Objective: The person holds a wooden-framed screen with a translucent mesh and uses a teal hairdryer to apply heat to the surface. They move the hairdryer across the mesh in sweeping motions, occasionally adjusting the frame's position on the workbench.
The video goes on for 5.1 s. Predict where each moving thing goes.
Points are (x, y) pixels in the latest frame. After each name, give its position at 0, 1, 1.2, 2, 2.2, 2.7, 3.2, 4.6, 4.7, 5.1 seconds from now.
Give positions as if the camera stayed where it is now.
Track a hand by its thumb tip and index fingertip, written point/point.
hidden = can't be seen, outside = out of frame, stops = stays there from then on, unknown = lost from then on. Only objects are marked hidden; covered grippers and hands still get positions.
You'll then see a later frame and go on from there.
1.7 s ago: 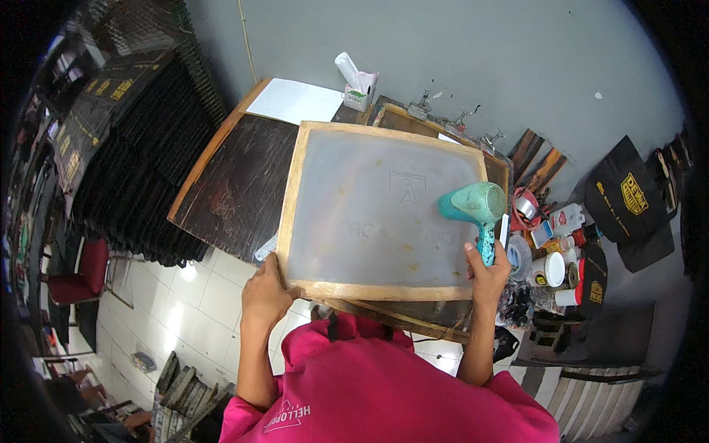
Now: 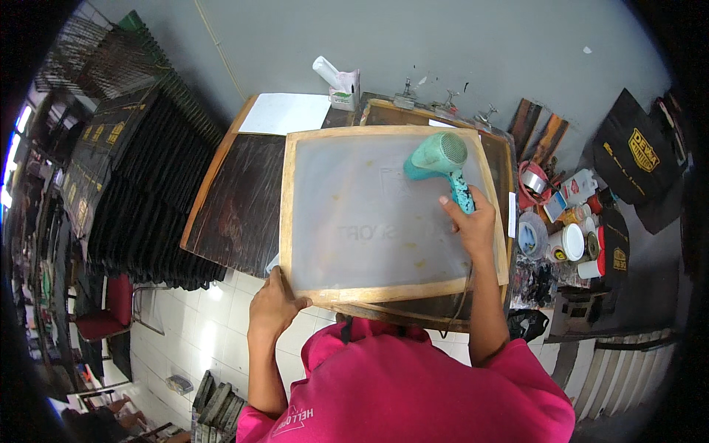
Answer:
teal hairdryer: (440, 161) (415, 210) (397, 219) (474, 235) (502, 225) (494, 152) (413, 127) (495, 167) (505, 179) (518, 217)
left hand: (310, 306)/(279, 273) (310, 298)/(280, 267) (303, 281)/(279, 262) (295, 249)/(281, 240) (293, 248)/(280, 238) (286, 262)/(274, 253) (295, 275)/(268, 254) (301, 254)/(277, 224) (305, 255)/(281, 223) (311, 265)/(288, 237)
right hand: (443, 200)/(453, 200) (427, 253)/(437, 243) (411, 263)/(420, 248) (476, 275)/(485, 269) (498, 263)/(506, 264) (494, 185)/(503, 194) (421, 163)/(433, 165) (488, 202)/(492, 209) (497, 214)/(501, 221) (512, 255)/(518, 261)

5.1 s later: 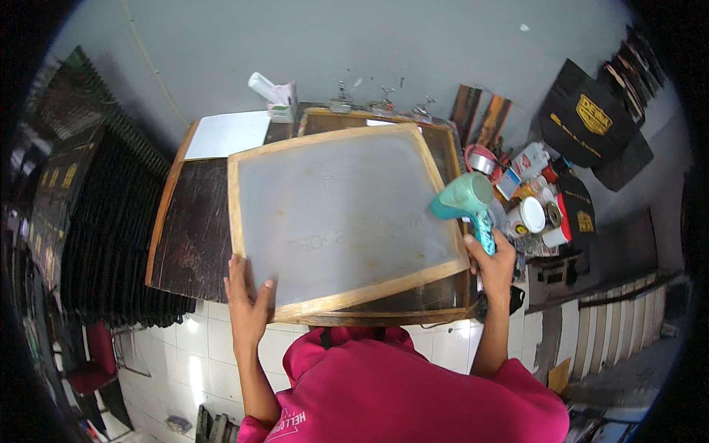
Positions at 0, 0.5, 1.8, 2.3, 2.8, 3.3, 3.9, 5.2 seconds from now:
wooden-framed mesh screen: (341, 220) (316, 218) (313, 218) (313, 221) (326, 217) (322, 217) (305, 221) (330, 218)
teal hairdryer: (466, 200) (383, 229) (335, 144) (421, 138) (469, 170) (434, 187) (332, 231) (456, 199)
left hand: (269, 283)/(242, 259) (294, 299)/(262, 275) (285, 291)/(261, 272) (271, 291)/(248, 275) (275, 287)/(249, 269) (278, 285)/(254, 268) stops
right hand: (467, 238)/(475, 243) (410, 263)/(416, 251) (349, 172)/(355, 174) (423, 166)/(427, 171) (469, 201)/(474, 203) (446, 223)/(452, 222) (362, 263)/(367, 248) (460, 237)/(466, 237)

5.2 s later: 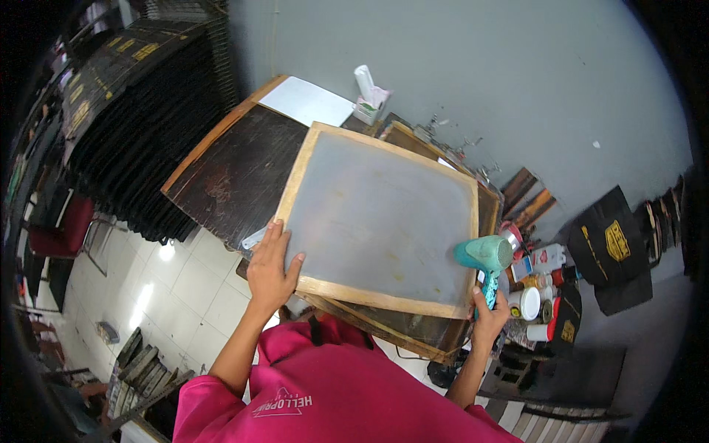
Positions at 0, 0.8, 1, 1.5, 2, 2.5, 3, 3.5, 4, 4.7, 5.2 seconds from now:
teal hairdryer: (486, 257) (398, 235) (397, 236) (394, 230) (390, 231) (390, 234) (394, 229) (393, 231) (384, 235) (385, 230) (382, 228)
right hand: (476, 289)/(479, 292) (402, 277)/(411, 266) (402, 279)/(409, 266) (400, 273)/(406, 258) (398, 274)/(404, 259) (395, 275)/(401, 263) (397, 272)/(404, 261) (398, 273)/(403, 264) (390, 278)/(396, 265) (386, 273)/(395, 256) (386, 272)/(394, 258)

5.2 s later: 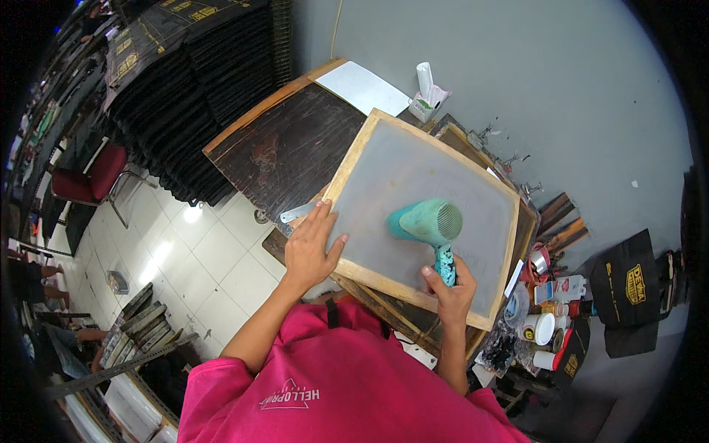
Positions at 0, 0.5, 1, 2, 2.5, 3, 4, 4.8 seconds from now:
teal hairdryer: (430, 226) (435, 229) (449, 229) (512, 267) (496, 198) (432, 149) (519, 255) (443, 238)
left hand: (342, 238)/(334, 214) (342, 238)/(335, 214) (342, 238)/(334, 215) (343, 227)/(333, 197) (348, 230)/(335, 201) (355, 228)/(338, 198) stops
right hand: (426, 269)/(435, 257) (432, 272)/(438, 263) (445, 268)/(448, 265) (502, 283)/(503, 288) (486, 212)/(489, 219) (429, 166)/(437, 164) (508, 265)/(517, 270) (436, 259)/(445, 258)

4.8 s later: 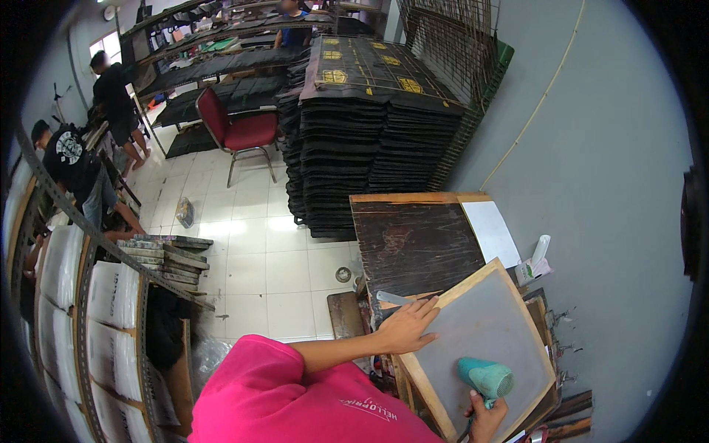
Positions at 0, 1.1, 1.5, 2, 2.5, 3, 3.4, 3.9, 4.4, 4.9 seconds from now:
teal hairdryer: (487, 380) (501, 360) (521, 372) (540, 413) (539, 420) (553, 406) (549, 377) (490, 345) (508, 424) outside
left hand: (435, 335)/(436, 308) (432, 333)/(437, 313) (432, 333)/(437, 313) (432, 335)/(437, 313) (423, 331)/(431, 311) (423, 327)/(425, 292) (422, 328)/(424, 293) (420, 327)/(423, 293) (421, 316)/(416, 300) (454, 284)/(446, 293)
right hand: (474, 392)/(479, 395) (488, 370)/(491, 373) (509, 380)/(510, 383) (530, 416)/(527, 420) (528, 424)/(526, 428) (542, 409)/(539, 413) (537, 383)/(537, 386) (481, 361)/(486, 362) (493, 430)/(493, 433) outside

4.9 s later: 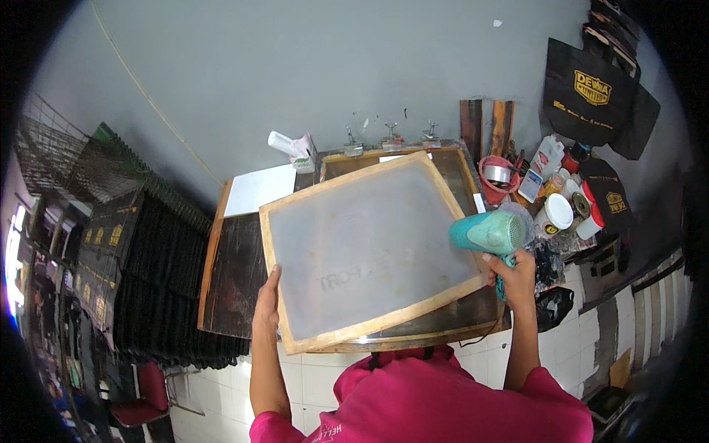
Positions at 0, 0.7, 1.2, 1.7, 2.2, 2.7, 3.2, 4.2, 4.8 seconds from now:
wooden-framed mesh screen: (368, 250) (274, 167) (414, 246) (399, 274) (389, 280) (390, 285) (385, 285) (389, 281) (387, 276)
teal hairdryer: (492, 236) (566, 233) (584, 231) (560, 229) (512, 268) (495, 279) (489, 266) (430, 184) (391, 180)
left hand: (274, 269)/(289, 271) (124, 208)/(108, 194) (362, 320)/(357, 302) (412, 365)/(413, 350) (418, 368)/(419, 357) (428, 373)/(414, 358) (393, 387)/(379, 374) (371, 351)/(357, 335) (331, 316)/(306, 307)
right hand: (486, 258)/(488, 254) (560, 249)/(558, 246) (581, 247)/(577, 243) (559, 251)/(556, 242) (516, 290)/(512, 283) (496, 302)/(497, 295) (488, 298)/(492, 289) (436, 217)/(447, 216) (405, 215)/(415, 216)

